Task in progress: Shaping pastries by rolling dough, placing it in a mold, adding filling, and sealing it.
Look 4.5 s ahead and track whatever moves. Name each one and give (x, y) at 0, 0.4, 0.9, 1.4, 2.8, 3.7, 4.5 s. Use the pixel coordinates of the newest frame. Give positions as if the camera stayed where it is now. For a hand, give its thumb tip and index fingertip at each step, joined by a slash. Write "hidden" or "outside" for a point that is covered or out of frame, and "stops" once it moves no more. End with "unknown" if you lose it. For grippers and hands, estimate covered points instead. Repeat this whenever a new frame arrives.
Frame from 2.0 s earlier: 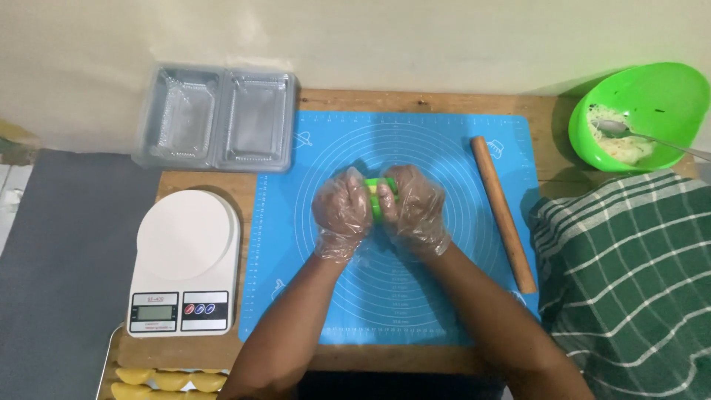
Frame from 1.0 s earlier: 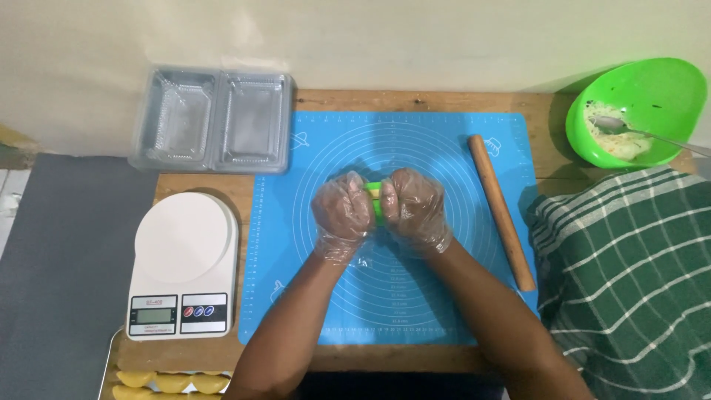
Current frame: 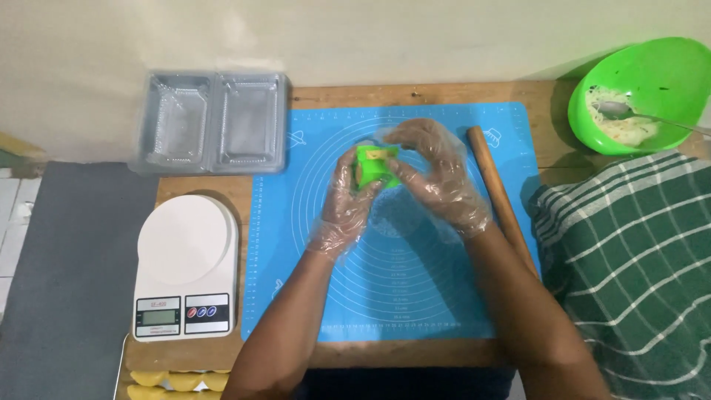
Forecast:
green plastic pastry mold: (377, 168) (384, 178) (356, 161) (341, 151) (394, 197) (387, 195) (387, 195)
strip of excess yellow dough: (378, 154) (389, 161) (406, 155) (380, 165) hidden hidden hidden
green checked cloth: (635, 269) (635, 269) (635, 269) (635, 269) (635, 269) (665, 267) (674, 285)
left hand: (386, 181)/(364, 144) (399, 187)/(383, 142) (361, 163)/(352, 137) (335, 152)/(337, 138) (428, 204)/(428, 171) (604, 338)/(596, 332) (667, 358)/(610, 280)
right hand: (384, 164)/(385, 140) (394, 164)/(394, 159) (415, 130)/(419, 116) (371, 173)/(378, 142) (493, 259)/(480, 253) (538, 360)/(538, 345) (648, 351)/(631, 309)

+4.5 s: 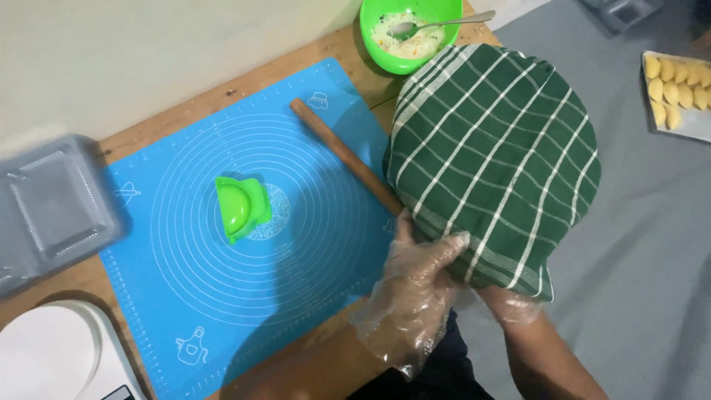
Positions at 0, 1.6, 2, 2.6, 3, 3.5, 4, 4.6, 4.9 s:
green plastic pastry mold: (241, 208) (241, 208) (241, 208) (241, 208) (204, 204) (221, 205) (222, 215) (184, 206) (189, 206)
green checked cloth: (493, 164) (497, 174) (487, 167) (451, 172) stops
left hand: (462, 240)/(427, 192) (448, 242)/(415, 211) (448, 267)/(431, 278) (220, 222)/(169, 203) (219, 217)/(177, 200) (230, 217)/(192, 208) (226, 213)/(207, 208) (219, 209)/(148, 193) (211, 218)/(140, 199)

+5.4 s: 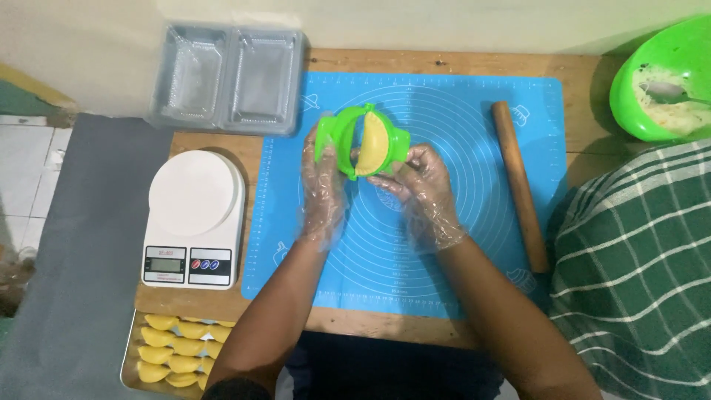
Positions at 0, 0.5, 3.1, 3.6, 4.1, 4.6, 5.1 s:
green plastic pastry mold: (360, 141) (367, 136) hidden hidden (393, 110) (382, 122) (386, 150)
yellow half-moon pastry: (373, 143) (362, 150) (243, 346) (244, 346) (238, 350) hidden hidden
left hand: (325, 145)/(318, 118) (371, 158)/(349, 129) (238, 343)/(233, 349) (242, 350)/(238, 344) (177, 375)/(191, 366) (82, 288)/(95, 259) (367, 142)/(356, 114)

